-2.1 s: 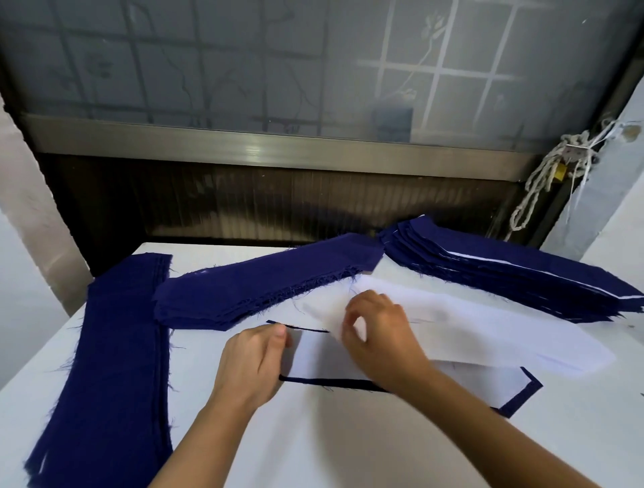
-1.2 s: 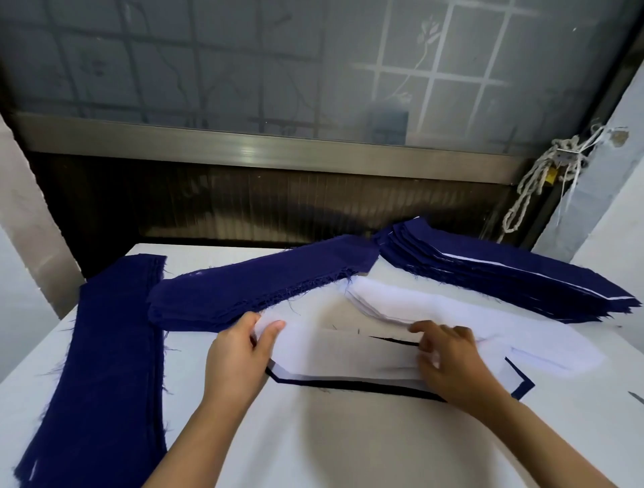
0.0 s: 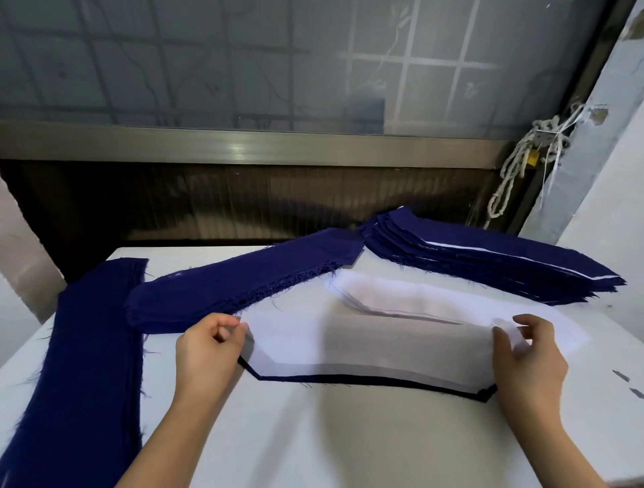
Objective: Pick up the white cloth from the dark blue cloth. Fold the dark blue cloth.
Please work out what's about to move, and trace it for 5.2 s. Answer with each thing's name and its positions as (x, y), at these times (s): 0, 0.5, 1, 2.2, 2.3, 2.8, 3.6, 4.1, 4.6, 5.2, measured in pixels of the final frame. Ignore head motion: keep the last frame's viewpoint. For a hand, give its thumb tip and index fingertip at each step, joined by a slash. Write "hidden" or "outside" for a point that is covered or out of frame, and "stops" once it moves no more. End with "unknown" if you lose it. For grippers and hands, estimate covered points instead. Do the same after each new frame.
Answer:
white cloth strip: (372, 344) (368, 347) (366, 348) (367, 354) (368, 354) (371, 360) stops
dark blue cloth strip: (247, 276) (247, 276) (247, 276) (247, 276) (247, 276) (252, 273) (253, 272) (265, 269) (279, 268) (325, 269)
left hand: (241, 325)/(241, 327) (234, 315)/(236, 317) (256, 332)/(250, 331) (239, 342)/(247, 328) (236, 343)/(243, 325) (167, 286)/(152, 285) (160, 298)/(158, 295) (193, 296)/(191, 293) (275, 320)/(278, 317) (272, 327)/(278, 327)
right hand: (500, 327)/(513, 318) (500, 344)/(501, 322) (492, 346)/(492, 324) (497, 365)/(496, 335) (499, 366)/(499, 336) (489, 359)/(487, 357) (486, 361)/(488, 363) (485, 358)/(486, 360) (485, 351)/(484, 354) (317, 332)/(298, 316)

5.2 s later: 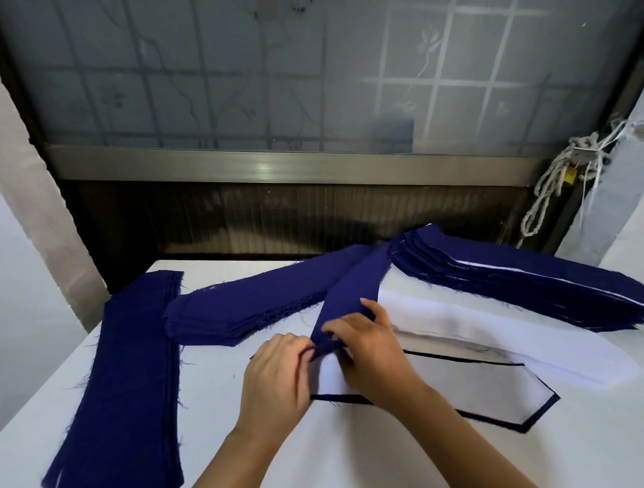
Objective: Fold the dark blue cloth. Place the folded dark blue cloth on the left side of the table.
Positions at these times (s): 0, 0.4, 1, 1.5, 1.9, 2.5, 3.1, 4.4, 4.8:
dark blue cloth strip: (354, 287) (361, 339) (398, 355) (398, 378) (400, 378) (402, 376) (396, 377) (103, 383) (107, 380)
left hand: (305, 344)/(310, 345) (258, 327)/(260, 321) (262, 324)/(260, 326) (268, 340)/(265, 356) (269, 339)/(262, 349) (282, 349)/(252, 353) (287, 347)/(283, 332) (119, 280)/(134, 257) unknown
right hand: (347, 351)/(328, 333) (488, 349)/(469, 331) (547, 355)/(558, 345) (532, 377)/(531, 342) (530, 378)/(526, 355) (553, 384)/(563, 384) (514, 379)/(516, 356) unknown

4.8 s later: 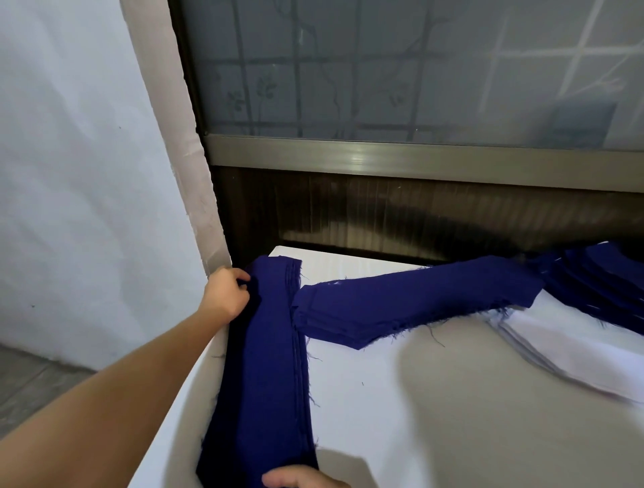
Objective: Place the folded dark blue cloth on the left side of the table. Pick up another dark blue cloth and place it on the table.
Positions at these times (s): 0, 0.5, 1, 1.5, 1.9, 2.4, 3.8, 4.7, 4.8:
dark blue cloth strip: (260, 364) (271, 364) (284, 365) stops
dark blue cloth strip: (415, 297) (415, 297) (422, 297) (430, 298) (439, 297) (435, 296) (527, 378) (549, 433) (550, 434)

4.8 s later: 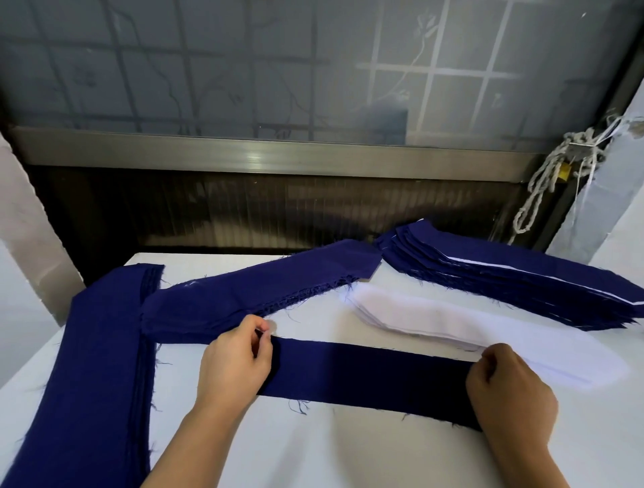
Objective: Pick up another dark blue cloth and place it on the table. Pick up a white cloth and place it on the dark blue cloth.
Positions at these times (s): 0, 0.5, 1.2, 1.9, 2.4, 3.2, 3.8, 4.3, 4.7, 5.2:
dark blue cloth strip: (370, 377) (367, 370) (375, 399) stops
white cloth strip: (483, 327) (483, 327) (476, 329) (489, 329) (425, 364) (377, 355) (379, 365) (378, 372) (379, 372) (386, 374)
left hand: (264, 334)/(267, 334) (271, 345)/(275, 349) (273, 341)/(275, 348) (273, 337)/(276, 345) (279, 336)/(277, 363) (254, 330)/(247, 354) (252, 330)/(252, 353) (254, 336)/(247, 359) (250, 337)/(246, 359) (242, 339)/(244, 334)
right hand: (488, 365)/(487, 370) (475, 366)/(477, 373) (396, 302)/(392, 301) (415, 300)/(410, 305) (321, 361)/(326, 366) (401, 358)/(385, 327) (516, 384)/(515, 351) (516, 389)/(512, 361) (516, 391)/(515, 368) (532, 395)/(542, 370)

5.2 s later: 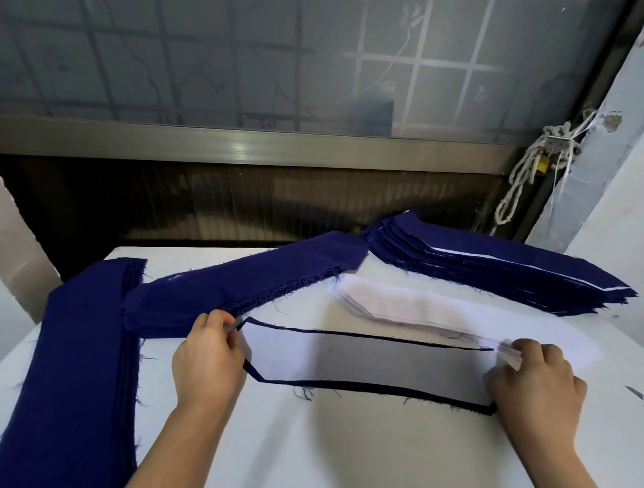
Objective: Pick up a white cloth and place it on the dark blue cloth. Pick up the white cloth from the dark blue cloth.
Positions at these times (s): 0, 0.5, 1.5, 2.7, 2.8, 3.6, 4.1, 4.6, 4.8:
white cloth strip: (372, 362) (345, 360) stops
white cloth strip: (468, 316) (468, 316) (464, 315) (470, 314) (470, 314) (477, 318) (406, 360) (369, 345) (370, 348)
left hand: (229, 331)/(231, 326) (256, 329)/(255, 339) (256, 328)/(257, 336) (255, 328)/(254, 340) (255, 327)/(254, 339) (266, 318)/(267, 331) (290, 333)/(268, 358) (262, 319)/(261, 331) (255, 320)/(253, 337)
right hand: (510, 378)/(520, 354) (465, 344)/(462, 329) (379, 293)/(380, 294) (381, 290)/(380, 286) (383, 290)/(384, 288) (388, 286)/(392, 296) (302, 350)/(299, 337) (396, 349)/(380, 322) (463, 380)/(445, 345)

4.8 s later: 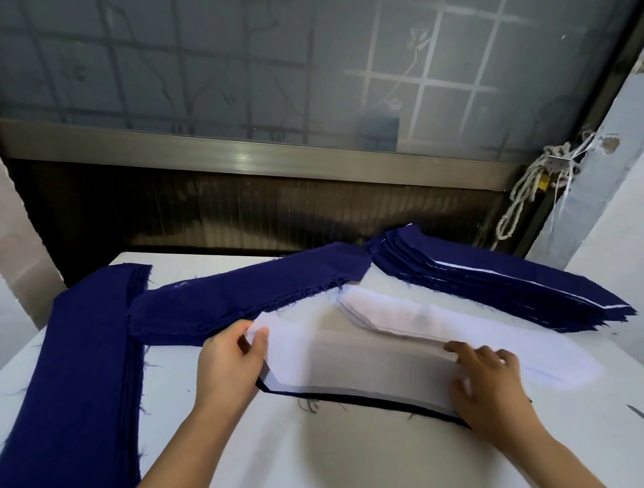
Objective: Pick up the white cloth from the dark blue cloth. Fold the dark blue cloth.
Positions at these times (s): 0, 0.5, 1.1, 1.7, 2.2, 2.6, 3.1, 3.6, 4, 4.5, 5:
white cloth strip: (374, 360) (379, 373) (379, 375) (386, 376) (391, 380) stops
dark blue cloth strip: (252, 287) (252, 287) (252, 287) (252, 287) (252, 287) (250, 286) (253, 287) (267, 285) (274, 282) (301, 296) (304, 293)
left hand: (260, 330)/(259, 346) (251, 331)/(250, 336) (250, 338)/(246, 351) (243, 340)/(243, 345) (204, 300)/(193, 294) (162, 310)/(164, 305) (168, 302)/(164, 304) (189, 313)/(181, 286) (217, 319)/(214, 317) (254, 326)/(252, 321) (269, 330)/(267, 331)
right hand: (466, 395)/(448, 359) (506, 391)/(506, 361) (505, 400)/(504, 374) (519, 404)/(522, 375) (511, 394)/(509, 387) (513, 398)/(515, 396) (509, 399)/(513, 396) (508, 399)/(513, 396) (507, 402)/(513, 399) (510, 401)/(514, 396) (317, 352)/(320, 300)

